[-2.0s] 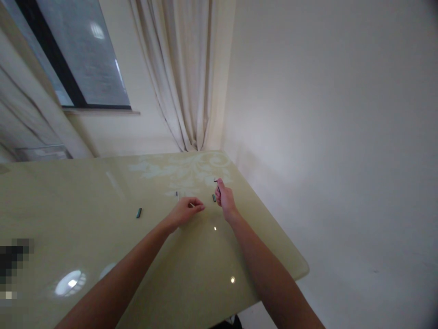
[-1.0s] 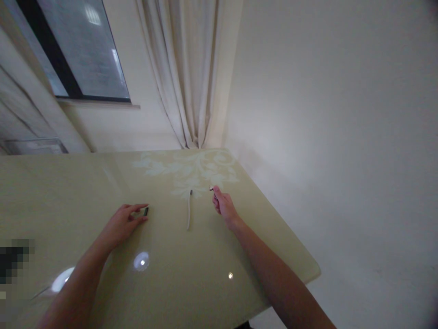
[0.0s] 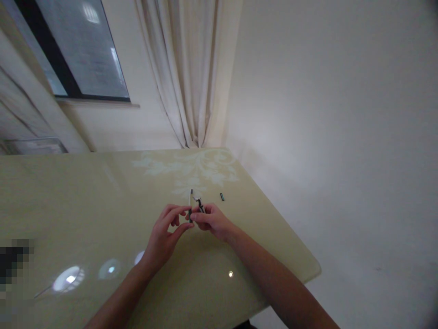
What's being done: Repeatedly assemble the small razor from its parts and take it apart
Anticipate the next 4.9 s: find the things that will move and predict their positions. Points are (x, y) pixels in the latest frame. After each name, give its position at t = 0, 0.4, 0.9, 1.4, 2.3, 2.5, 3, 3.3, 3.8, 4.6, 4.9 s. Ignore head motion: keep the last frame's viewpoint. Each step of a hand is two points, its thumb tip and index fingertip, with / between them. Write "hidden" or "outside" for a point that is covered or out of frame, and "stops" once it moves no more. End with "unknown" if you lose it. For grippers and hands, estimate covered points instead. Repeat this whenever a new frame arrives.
black and silver razor handle: (201, 207) (204, 214) (200, 227) (192, 215) (190, 215) (191, 215) (190, 217) (191, 217) (191, 215) (205, 203) (235, 187)
green and black razor cartridge: (190, 216) (190, 216) (188, 224) (179, 212) (179, 214) (181, 214) (179, 217) (181, 216) (180, 215) (188, 198) (225, 181)
left hand: (192, 221)/(191, 208) (187, 213)/(190, 223) (191, 223)/(196, 215) (181, 221)/(183, 204) (183, 223)/(182, 207) (184, 222)/(182, 207) (183, 226)/(182, 209) (184, 225)/(184, 206) (184, 225)/(184, 209) (184, 217)/(181, 202) (194, 226)/(185, 229)
right hand: (190, 217)/(188, 219) (193, 219)/(192, 212) (190, 230)/(189, 217) (194, 208)/(191, 223) (191, 212)/(188, 226) (191, 212)/(188, 225) (190, 214)/(187, 230) (192, 212)/(187, 230) (188, 219)/(189, 228) (196, 207)/(197, 208) (230, 186)/(231, 196)

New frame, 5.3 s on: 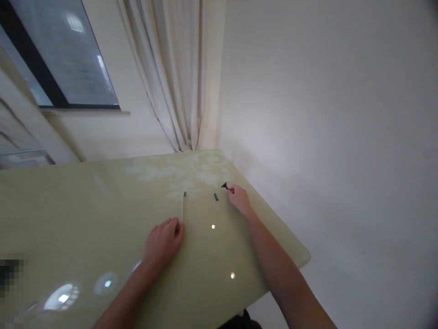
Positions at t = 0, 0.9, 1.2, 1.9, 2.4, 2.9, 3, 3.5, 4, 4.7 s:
green and black razor cartridge: (216, 196) (216, 196) (216, 196) (217, 196) (182, 215) (183, 213) (184, 214) (190, 221) (188, 221) (171, 205)
white toothbrush with dark bristles: (182, 211) (219, 183) (237, 175) (230, 179) (198, 200) (192, 202) (192, 202) (192, 204) (189, 206) (193, 201)
left hand: (181, 225)/(178, 233) (217, 201)/(213, 209) (214, 202)/(210, 193) (216, 199)/(217, 194) (182, 218)/(178, 212) (189, 221)/(183, 212) (190, 222)/(184, 212) (191, 228)/(190, 225) (190, 226)/(191, 214) (176, 212)/(174, 200)
right hand: (228, 190)/(227, 191) (215, 179)/(211, 190) (233, 173)/(231, 180) (227, 176)/(223, 182) (192, 206)/(191, 212) (188, 213)/(190, 219) (188, 214)/(190, 219) (192, 218)/(194, 221) (186, 221)/(187, 225) (196, 204)/(194, 210)

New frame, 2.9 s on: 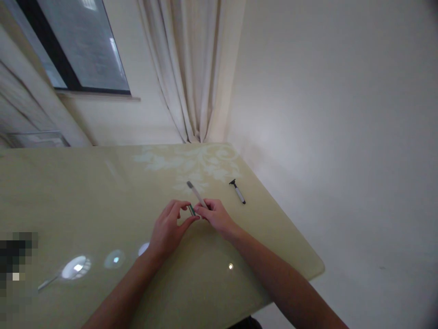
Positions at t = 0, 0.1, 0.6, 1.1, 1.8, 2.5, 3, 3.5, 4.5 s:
green and black razor cartridge: (192, 210) (192, 211) (198, 219) (197, 219) (179, 201) (181, 201) (178, 200) (178, 200) (181, 202)
left hand: (195, 215)/(190, 206) (196, 216)/(191, 206) (197, 223)/(196, 220) (196, 221)/(198, 209) (183, 206)/(181, 194) stops
right hand: (195, 207)/(197, 214) (195, 209)/(196, 213) (198, 212)/(200, 216) (192, 216)/(193, 220) (204, 199)/(201, 205) (201, 203)/(201, 207) (202, 202)/(202, 207) (201, 205)/(201, 210) (200, 201)/(200, 205)

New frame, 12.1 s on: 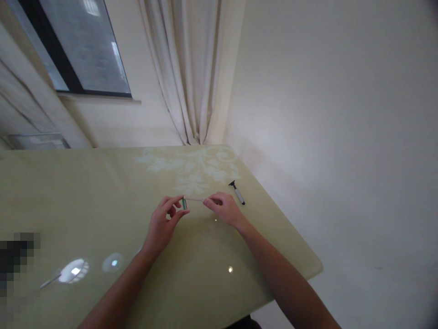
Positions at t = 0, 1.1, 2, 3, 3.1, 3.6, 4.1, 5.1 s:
green and black razor cartridge: (184, 204) (184, 203) (182, 203) (181, 200) (181, 202) (181, 202) (185, 204) (218, 192)
white toothbrush with dark bristles: (200, 200) (200, 199) (201, 200) (198, 206) (199, 203) (199, 203) (201, 203) (261, 185)
left hand: (187, 208)/(185, 197) (187, 208)/(185, 197) (187, 208)/(184, 196) (185, 206)/(183, 196) (185, 206)/(183, 196) (185, 206)/(183, 195) (188, 208)/(186, 197) (222, 195)/(218, 189)
right hand: (202, 201)/(205, 207) (202, 201)/(206, 207) (203, 200)/(206, 206) (201, 205)/(204, 211) (202, 204)/(205, 210) (203, 203)/(207, 211) (202, 201)/(206, 208) (245, 184)/(243, 184)

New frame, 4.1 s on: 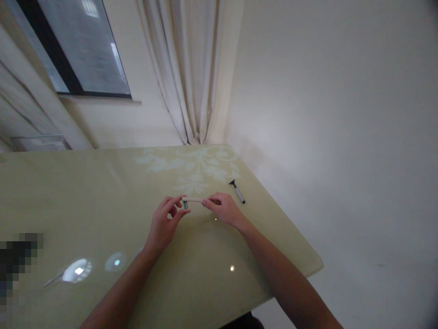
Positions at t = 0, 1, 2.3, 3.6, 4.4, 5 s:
green and black razor cartridge: (185, 204) (218, 192) (218, 193) (220, 193) (220, 193) (174, 205)
white toothbrush with dark bristles: (200, 201) (260, 184) (255, 191) (264, 186) stops
left hand: (188, 208)/(186, 197) (222, 194)/(218, 188) (220, 195)/(217, 190) (207, 207)/(204, 222) (222, 198)/(217, 187) (177, 207)/(175, 202)
right hand: (202, 201)/(206, 207) (245, 183)/(242, 184) (248, 189)/(244, 188) (208, 210)/(211, 214) (238, 185)/(238, 188) (235, 190)/(236, 193)

